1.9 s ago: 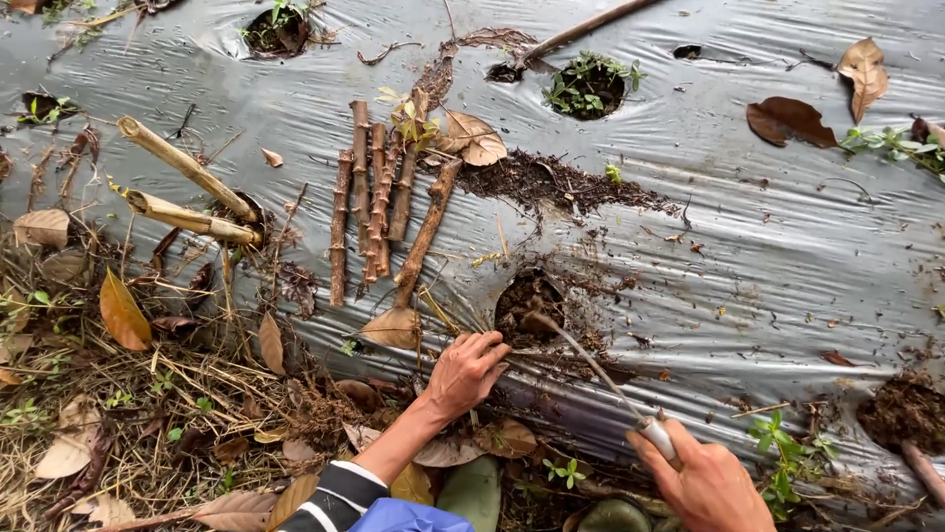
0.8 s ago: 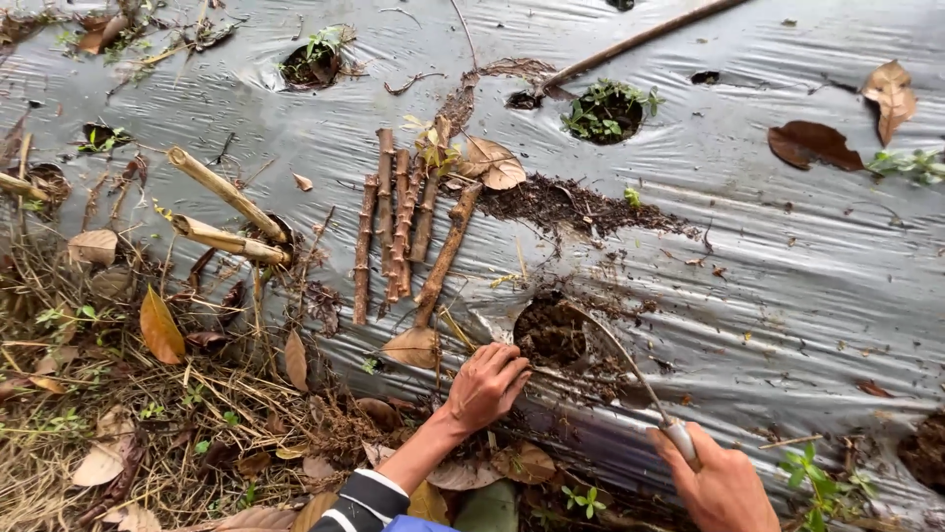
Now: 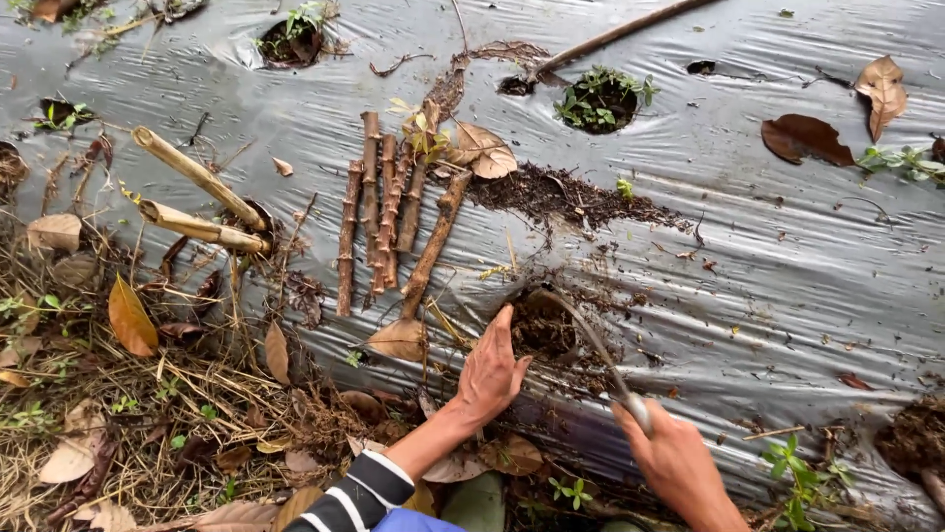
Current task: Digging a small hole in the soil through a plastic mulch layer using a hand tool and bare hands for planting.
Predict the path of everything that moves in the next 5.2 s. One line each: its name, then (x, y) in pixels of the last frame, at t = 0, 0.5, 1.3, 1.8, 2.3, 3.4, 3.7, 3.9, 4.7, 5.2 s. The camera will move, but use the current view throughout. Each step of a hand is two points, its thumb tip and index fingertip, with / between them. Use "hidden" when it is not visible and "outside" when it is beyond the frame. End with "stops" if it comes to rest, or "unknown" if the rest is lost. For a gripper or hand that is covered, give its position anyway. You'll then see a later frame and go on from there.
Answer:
sickle with curved blade: (607, 361) (639, 363) (641, 362) (659, 357) (731, 335) (728, 340) (634, 361) (594, 376) (588, 381) (586, 379)
soil clump with root stub: hidden hidden hidden hidden (620, 318) (651, 297) stops
left hand: (529, 351)/(501, 310) (572, 345)/(565, 314) (554, 352)/(550, 326) (557, 362)/(541, 334) (636, 324)/(614, 305) (583, 294)/(606, 248) (492, 341)/(514, 317) (512, 382)/(514, 347) (507, 384)/(507, 356) (507, 388)/(508, 359)
right hand: (619, 416)/(632, 437) (641, 420)/(643, 436) (641, 416)/(641, 436) (655, 413)/(657, 434) (710, 395)/(713, 427) (720, 406)/(744, 449) (665, 420)/(690, 440) (623, 419)/(653, 429) (603, 423)/(635, 441) (598, 430)/(622, 447)

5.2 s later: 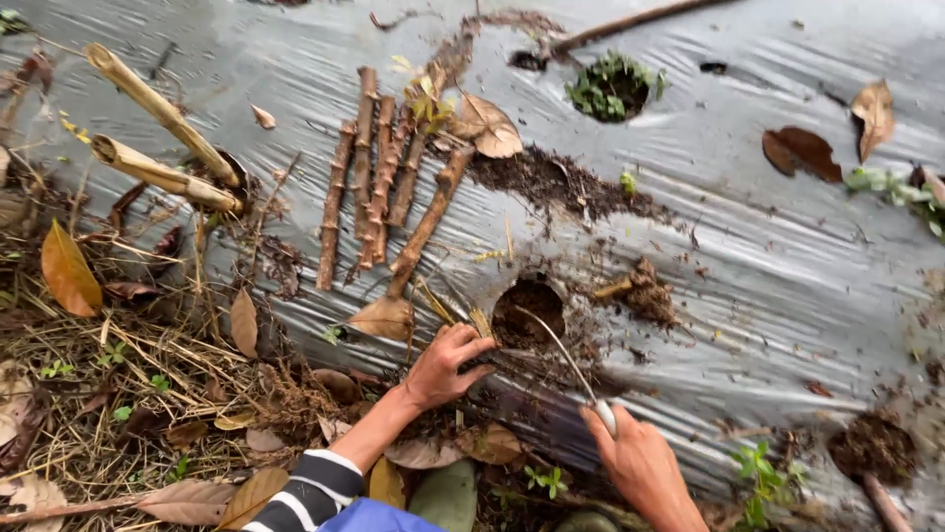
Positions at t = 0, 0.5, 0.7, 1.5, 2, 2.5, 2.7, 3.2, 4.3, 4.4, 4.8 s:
sickle with curved blade: (574, 366) (592, 371) (593, 358) (568, 373) (572, 385) (546, 408) (539, 412) (580, 387) (535, 394) (558, 368) (606, 383)
right hand: (584, 417)/(605, 435) (610, 433)/(632, 450) (602, 408)/(608, 434) (586, 428)/(589, 445) (588, 430)/(618, 450) (575, 453)/(592, 465) (572, 453)/(599, 462) (592, 440)/(593, 481) (570, 437)/(595, 450) (589, 417)/(600, 461) (655, 454)/(657, 463)

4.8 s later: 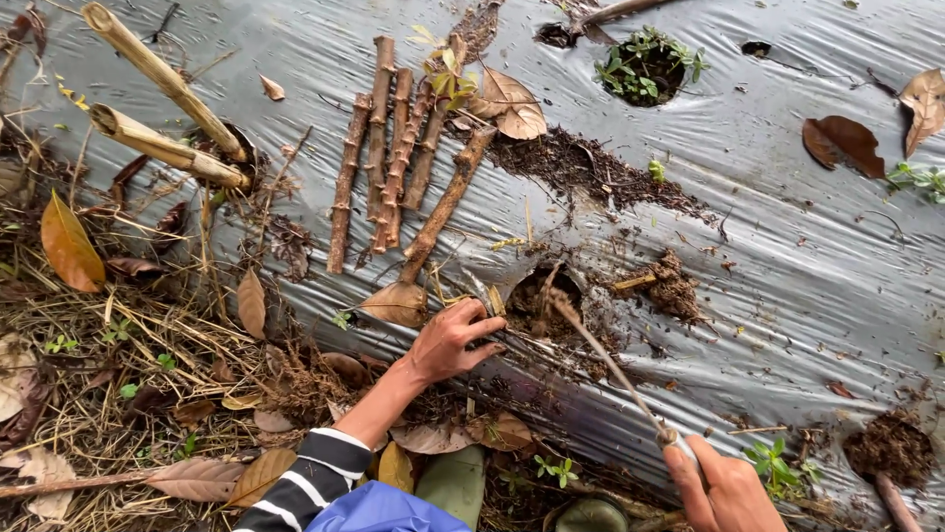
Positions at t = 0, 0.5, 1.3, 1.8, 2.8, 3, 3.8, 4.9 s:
sickle with curved blade: (623, 381) (654, 377) (621, 378) (611, 374) (576, 383) (602, 377) (592, 368) (590, 366)
right hand: (673, 455)/(673, 464) (678, 441)/(686, 488) (649, 437)/(664, 477) (639, 433)/(644, 465) (594, 422)/(612, 446) (635, 427)/(630, 447) (612, 414)/(621, 453) (617, 423)/(616, 447)

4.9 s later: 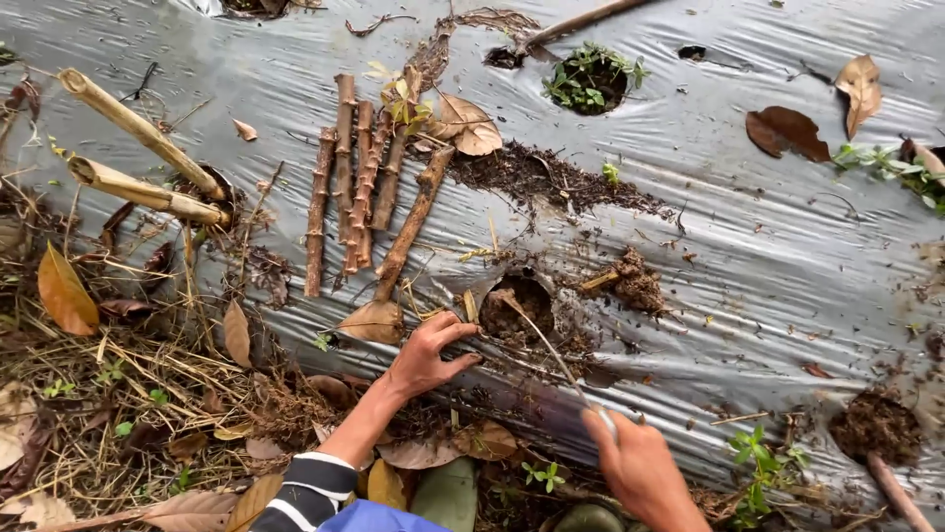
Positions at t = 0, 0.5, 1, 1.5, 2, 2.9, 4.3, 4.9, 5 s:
sickle with curved blade: (560, 364) (553, 347) (560, 366) (564, 377) (592, 367) (586, 359) (573, 370) (602, 367) (592, 372)
small yellowish dry stalk piece: (470, 306) (470, 306) hidden hidden hidden hidden (464, 312) (458, 300) (446, 284)
left hand: (476, 357)/(478, 328) (473, 357)/(458, 322) (460, 318)/(461, 307) (453, 326)/(440, 288) (445, 345)/(435, 292) (451, 351)/(439, 290) (506, 337)/(519, 316) (500, 326)/(497, 315) (496, 321)/(504, 291)
right hand: (587, 416)/(592, 441) (571, 387)/(582, 423) (580, 408)/(593, 430) (595, 425)/(610, 430) (620, 423)/(622, 432) (608, 411)/(627, 446) (593, 416)/(626, 458) (622, 415)/(644, 467) (618, 420)/(652, 458)

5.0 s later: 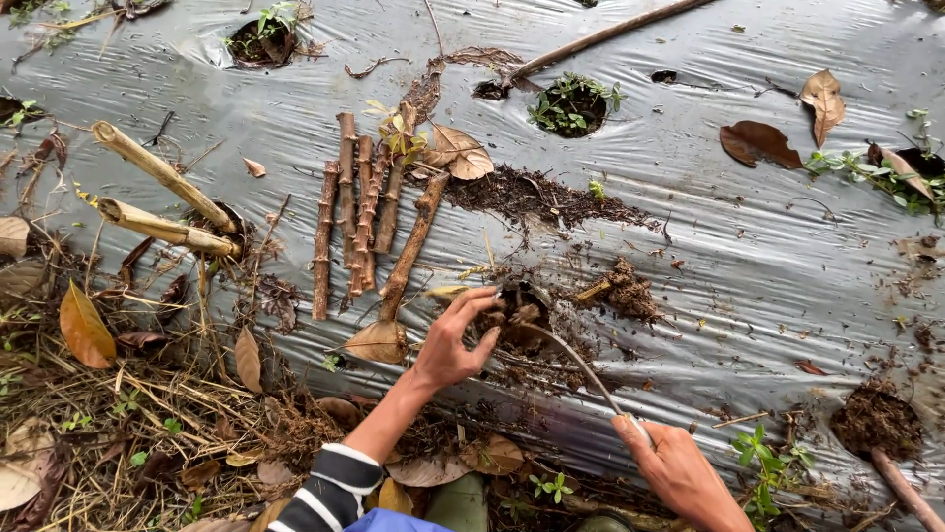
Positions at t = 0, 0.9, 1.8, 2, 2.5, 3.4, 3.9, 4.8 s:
sickle with curved blade: (591, 375) (587, 357) (563, 349) (570, 352) (550, 349) (590, 357) (616, 354) (619, 355)
small yellowish dry stalk piece: (446, 293) (432, 305) (401, 319) (394, 322) (428, 342) stops
left hand: (496, 331)/(503, 302) (495, 337)/(497, 318) (446, 320)/(455, 299) (465, 337)/(458, 316) (473, 338)/(468, 310) (525, 337)/(521, 304) (544, 333)/(543, 308) (535, 347)/(529, 327)
right hand: (618, 420)/(654, 457) (609, 397)/(613, 436) (581, 389)/(609, 424) (600, 405)/(604, 432) (566, 385)/(583, 418) (610, 409)/(632, 449) (629, 408)/(638, 449) (632, 404)/(639, 443)

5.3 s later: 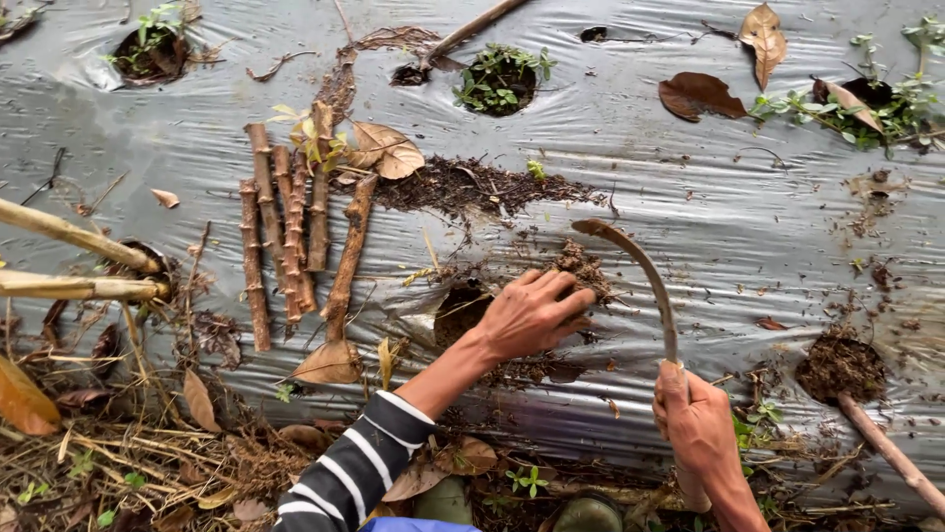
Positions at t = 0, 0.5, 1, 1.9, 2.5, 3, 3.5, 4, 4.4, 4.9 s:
sickle with curved blade: (666, 313) (675, 312) (666, 318) (538, 346) (547, 341) (558, 387) (512, 373) (515, 379) (534, 380) (523, 375)
left hand: (588, 319)/(589, 293) (592, 327)/(611, 287) (540, 308)/(574, 287) (455, 351)/(446, 331) (441, 353)/(437, 330) (441, 358)/(440, 336) stops
right hand: (668, 373)/(658, 410) (677, 369)/(666, 403) (669, 377)/(666, 416) (553, 400)/(581, 406) (560, 424)/(571, 406) (544, 466)/(568, 489) (507, 434)/(514, 458) (508, 448)/(514, 472) (520, 458)/(535, 464) (516, 438)/(519, 466)

